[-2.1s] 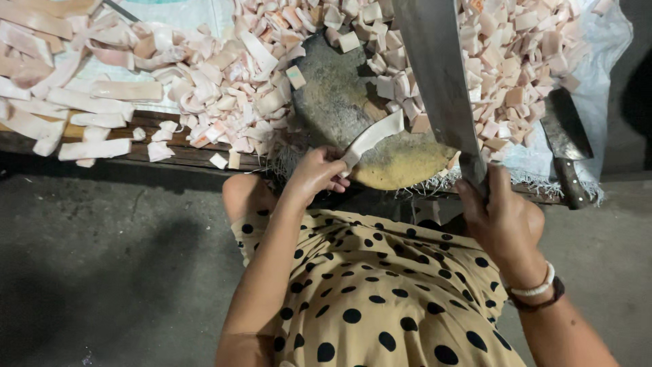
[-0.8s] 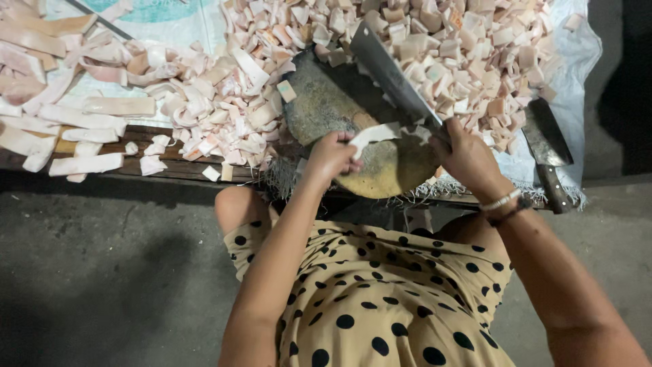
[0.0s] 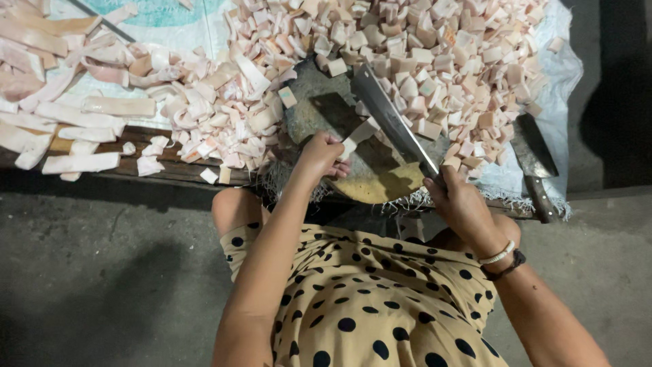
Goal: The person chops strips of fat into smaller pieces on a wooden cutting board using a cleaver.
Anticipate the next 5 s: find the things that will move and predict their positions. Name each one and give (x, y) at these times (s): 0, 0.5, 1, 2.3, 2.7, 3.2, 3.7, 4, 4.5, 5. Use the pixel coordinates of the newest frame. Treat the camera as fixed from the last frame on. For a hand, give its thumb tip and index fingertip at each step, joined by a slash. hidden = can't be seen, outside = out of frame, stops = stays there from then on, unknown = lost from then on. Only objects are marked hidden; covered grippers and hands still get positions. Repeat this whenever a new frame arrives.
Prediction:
large steel cleaver: (392, 120) (397, 94) (392, 120) (421, 80) (391, 125) (411, 80) (395, 126) (415, 81) (376, 95) (402, 96)
long curved white fat strip: (359, 137) (366, 131) (358, 135) (370, 130) (360, 142) (372, 130) (379, 127) (384, 124) hidden hidden
short pale fat strip: (252, 74) (252, 74) (252, 74) (252, 74) (252, 74) (252, 74) (252, 74) (252, 74) (265, 59) (373, 127)
left hand: (342, 146)/(339, 146) (351, 142)/(348, 141) (345, 143)/(343, 141) (351, 137)/(350, 134) (351, 144)/(345, 139) (366, 140)/(353, 136) (368, 129)/(368, 126) (298, 68)/(292, 61) (265, 72)/(255, 67) (368, 123)/(367, 117)
right hand: (426, 182)/(440, 178) (430, 159)/(446, 156) (425, 185)/(444, 180) (446, 173)/(465, 168) (429, 190)/(445, 184) (442, 177)/(459, 176) (427, 189)/(441, 194) (440, 173)/(458, 171) (412, 166)/(428, 164) (426, 162)/(441, 158)

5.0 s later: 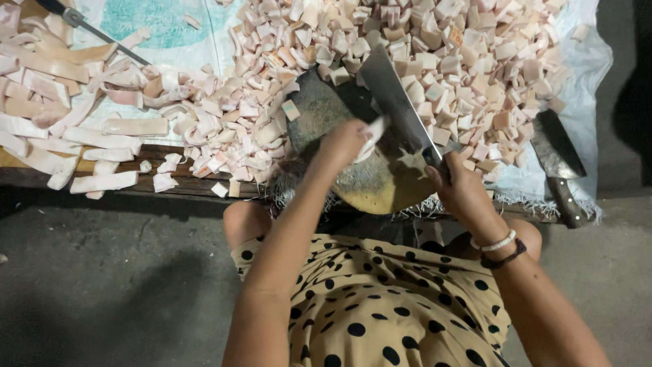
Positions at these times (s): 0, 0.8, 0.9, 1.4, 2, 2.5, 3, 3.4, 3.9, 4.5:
large steel cleaver: (399, 104) (390, 117) (397, 120) (382, 135) (408, 131) (395, 97) (371, 141) (393, 141) (395, 149) (373, 126)
short pale fat strip: (371, 138) (360, 131) (367, 132) (356, 137) (359, 126) (353, 143) (342, 144) (343, 142) hidden hidden
left hand: (367, 132)/(367, 125) (351, 152)/(351, 142) (353, 149)/(355, 141) (347, 149)/(341, 138) (365, 138)/(355, 129) (349, 163)/(336, 146) (328, 142)/(324, 135) (319, 137)/(321, 126) (364, 155)/(356, 142) (371, 139)/(373, 139)
right hand: (428, 171)/(443, 166) (432, 188)/(447, 183) (432, 186)/(449, 182) (422, 197)/(440, 190) (438, 200)/(455, 203) (428, 195)/(451, 192) (417, 207)/(431, 197) (433, 205)/(449, 201) (432, 220)/(446, 208) (410, 195)/(422, 187)

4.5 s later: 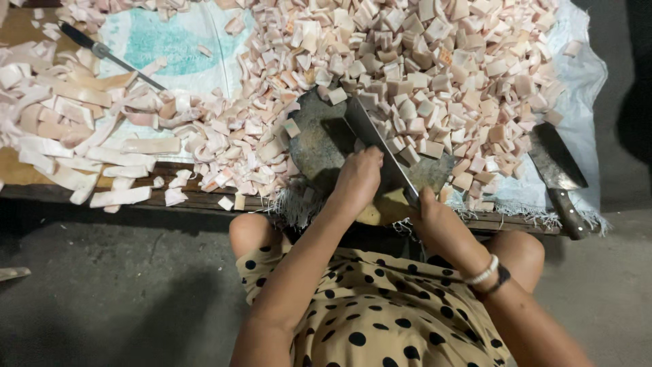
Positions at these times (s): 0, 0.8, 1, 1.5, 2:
large steel cleaver: (377, 145) (416, 36) (397, 2) (264, 28) (325, 54)
left hand: (375, 157)/(377, 157) (390, 39)/(382, 20) (290, 39)/(281, 30) (245, 77)/(241, 90) (252, 78)/(256, 76)
right hand: (414, 211)/(426, 203) (435, 127)/(452, 115) (404, 79)/(425, 73) (308, 102)/(326, 94) (358, 137)/(367, 131)

